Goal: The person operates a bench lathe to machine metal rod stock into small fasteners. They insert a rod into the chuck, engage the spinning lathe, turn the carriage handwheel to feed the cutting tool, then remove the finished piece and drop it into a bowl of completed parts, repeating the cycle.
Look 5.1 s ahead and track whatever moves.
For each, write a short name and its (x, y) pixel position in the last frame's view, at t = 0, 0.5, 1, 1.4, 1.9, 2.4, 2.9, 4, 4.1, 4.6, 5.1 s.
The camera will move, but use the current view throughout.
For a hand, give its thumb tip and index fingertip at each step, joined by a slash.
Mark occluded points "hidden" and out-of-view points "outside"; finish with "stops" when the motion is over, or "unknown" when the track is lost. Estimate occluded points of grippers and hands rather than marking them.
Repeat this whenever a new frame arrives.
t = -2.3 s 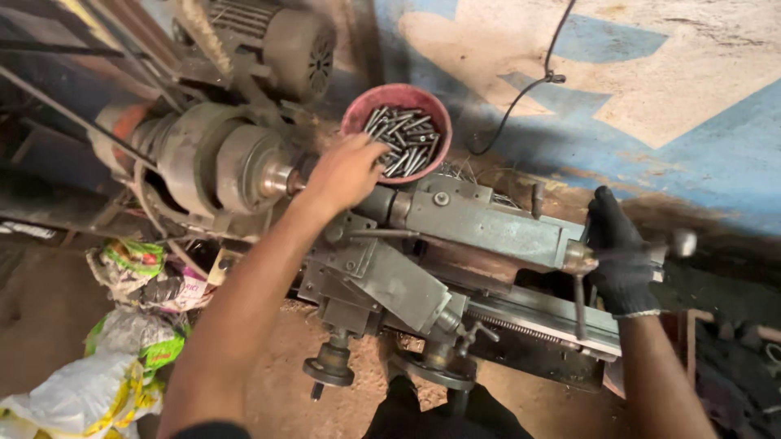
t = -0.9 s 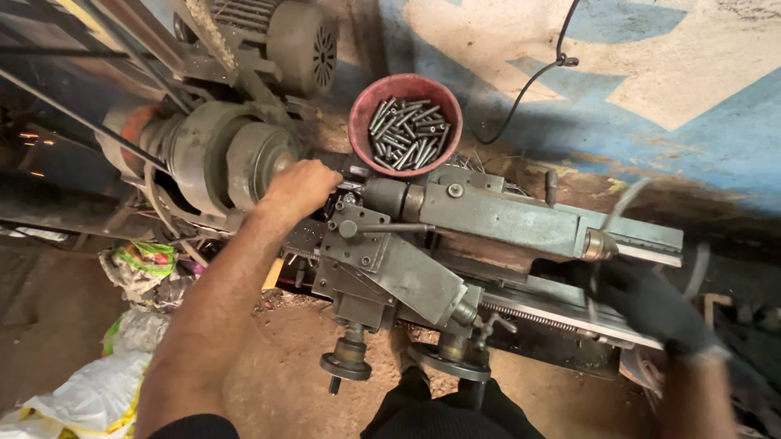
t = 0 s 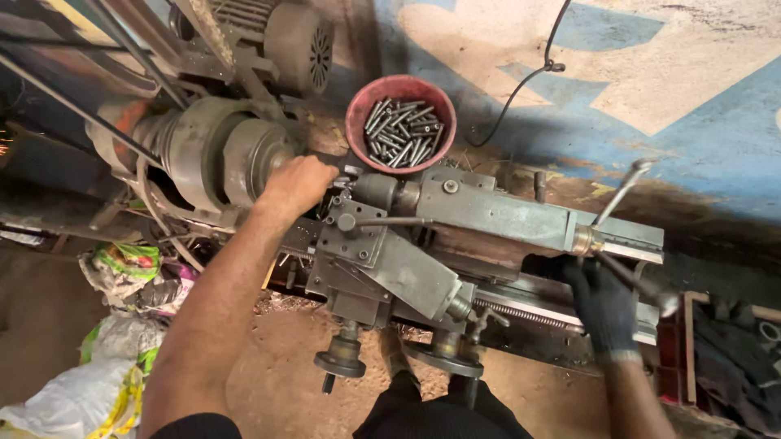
left hand: (331, 178)/(329, 180) (330, 179)/(329, 181) (328, 182)/(329, 182) (326, 182)/(329, 179) (304, 313)/(310, 309) (379, 374)/(368, 358) (325, 369)/(343, 360) (331, 350)/(328, 347) (322, 358)/(327, 355) (276, 340)/(291, 336) (389, 161)/(382, 147)
right hand: (573, 268)/(585, 262) (621, 256)/(620, 238) (593, 259)/(599, 229) (676, 291)/(672, 286) (664, 174)/(683, 157) (660, 165)/(659, 171) (663, 161)/(656, 181) (660, 177)/(668, 155) (672, 204)/(677, 175) (573, 238)/(586, 224) (603, 217)/(637, 177)

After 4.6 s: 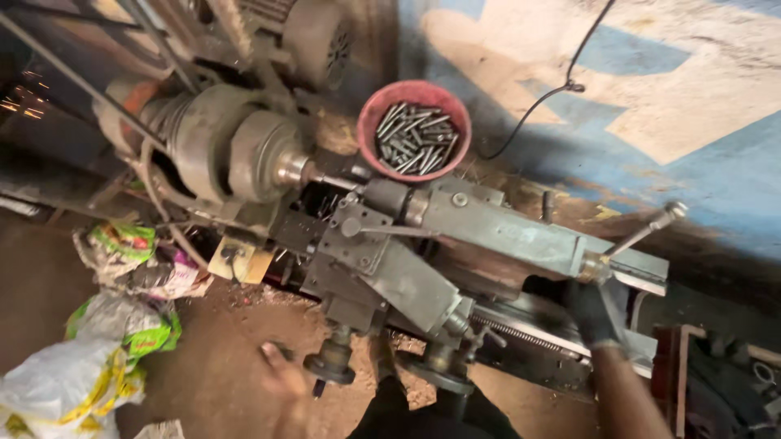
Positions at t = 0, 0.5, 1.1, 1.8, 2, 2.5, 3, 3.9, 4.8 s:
left hand: (266, 337)/(282, 334) (398, 167)/(393, 153) (417, 144)/(412, 136) (326, 189)/(336, 187) (326, 188)/(334, 187) (337, 183)/(338, 183) (325, 198)/(327, 184) (373, 380)/(363, 367) (351, 380)/(318, 357)
right hand: (578, 263)/(592, 250) (611, 246)/(650, 210) (638, 259)/(650, 226) (613, 249)/(642, 219) (598, 253)/(622, 212) (629, 285)/(621, 254) (673, 320)/(698, 302) (690, 214)/(687, 210) (670, 213)/(671, 206)

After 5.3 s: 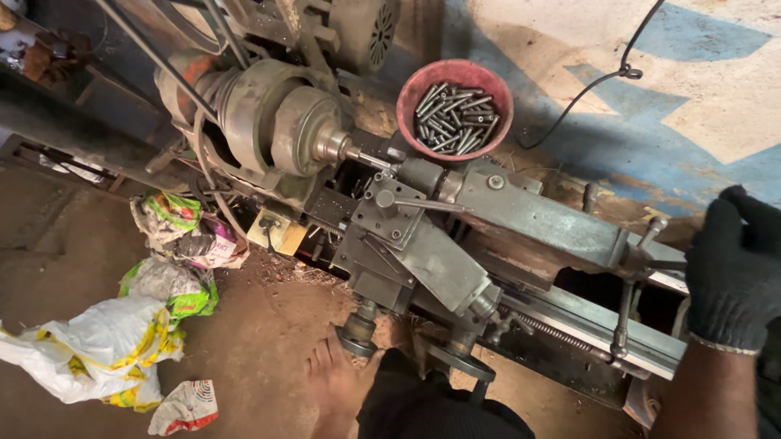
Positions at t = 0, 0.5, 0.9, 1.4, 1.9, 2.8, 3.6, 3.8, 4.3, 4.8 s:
short metal rod: hidden hidden hidden hidden (458, 82) (387, 167) (386, 167) (387, 168) (373, 162) (373, 162)
left hand: (377, 350)/(327, 322) (318, 323)/(302, 309) (303, 293)/(292, 281) (452, 132)/(461, 117) (455, 71)/(454, 70) (362, 163)/(372, 164) (365, 163)/(363, 166) (366, 163)/(364, 166) (348, 188)/(347, 173) (336, 324)/(353, 339)
right hand: (718, 204)/(729, 193) (603, 290)/(611, 295) (662, 221)/(732, 199) (640, 236)/(674, 200) (627, 246)/(655, 211) (665, 237)/(680, 224) (698, 274)/(703, 252) (652, 282)/(649, 262) (709, 336)/(730, 304) (740, 212)/(734, 214)

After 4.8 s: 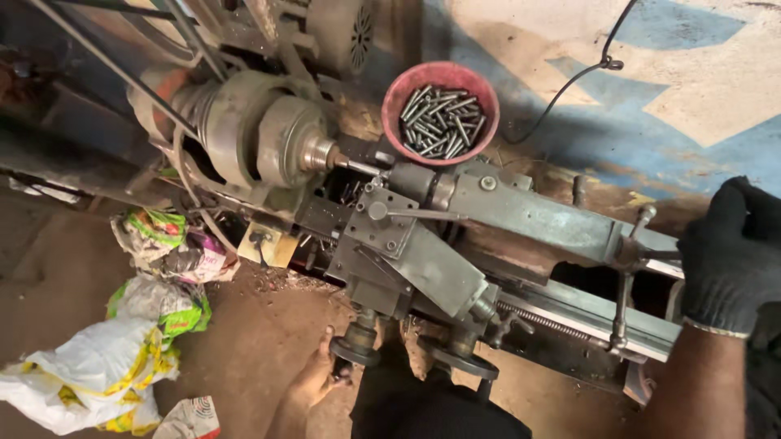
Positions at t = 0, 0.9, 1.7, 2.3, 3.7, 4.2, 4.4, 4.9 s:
left hand: (335, 334)/(353, 347) (353, 359)/(357, 343) (353, 342)/(331, 328) (301, 329)/(313, 316) (434, 115)/(438, 111) (358, 175)/(371, 168) (353, 174)/(366, 170) (349, 174)/(357, 172)
right hand: (728, 198)/(722, 200) (724, 203)/(719, 202) (717, 198)/(713, 190) (607, 272)/(616, 296) (617, 252)/(633, 220) stops

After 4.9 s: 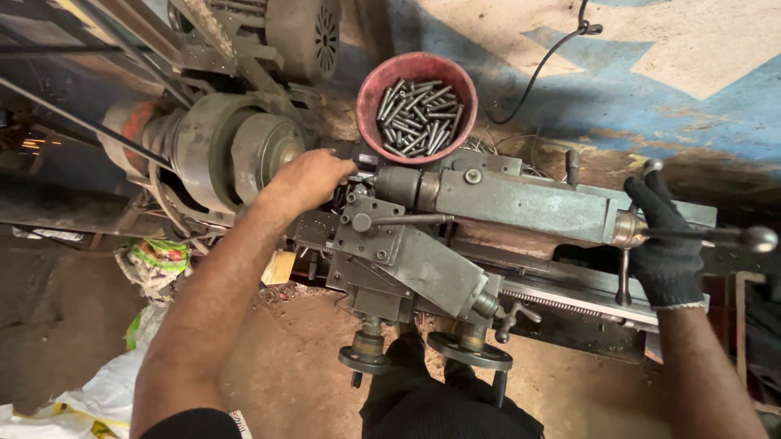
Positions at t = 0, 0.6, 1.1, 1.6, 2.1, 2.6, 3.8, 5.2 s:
short metal rod: (361, 176) (355, 175) (344, 173) (344, 173) (344, 173) (344, 173) (344, 173) hidden
left hand: (334, 181)/(342, 177) (342, 182)/(349, 162) (317, 322)/(319, 320) (398, 361)/(389, 362) (341, 348)/(364, 345) (392, 362)/(341, 338) (289, 337)/(290, 325) (349, 172)/(352, 165)
right hand: (617, 222)/(630, 187) (682, 285)/(689, 264) (739, 147)/(739, 140) (729, 149)/(726, 149) (731, 146)/(718, 143) (726, 151)/(714, 146) (600, 246)/(603, 253) (622, 198)/(649, 156)

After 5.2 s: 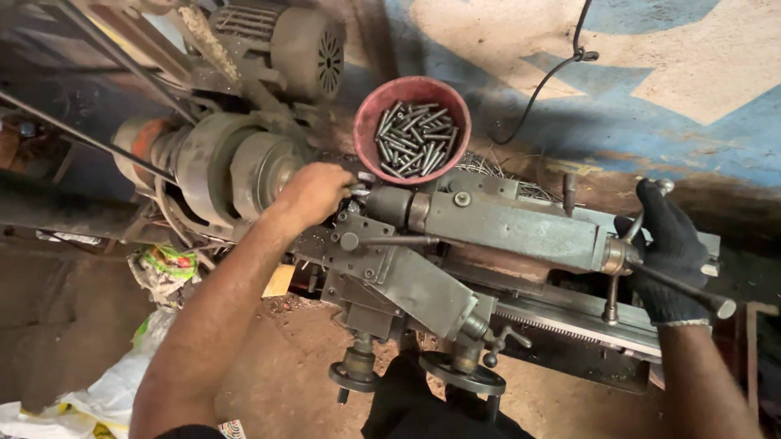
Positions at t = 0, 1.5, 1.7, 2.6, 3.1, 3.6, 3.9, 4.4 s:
spoked tailstock feed handle: (622, 257) (627, 251) (624, 257) (625, 248) (634, 244) (637, 244) (632, 243) (629, 245)
left hand: (347, 191)/(350, 183) (335, 193)/(337, 192) (335, 195)/(341, 181) (392, 373)/(377, 365) (357, 376)/(365, 358) (384, 384)/(330, 355) (321, 357)/(327, 342) (312, 356)/(331, 337)
right hand: (619, 224)/(646, 183) (699, 335)/(703, 309) (721, 344)/(742, 319) (726, 167)/(712, 162) (736, 171)/(722, 161) (733, 174)/(723, 168) (738, 182)/(734, 162) (602, 281)/(615, 295)

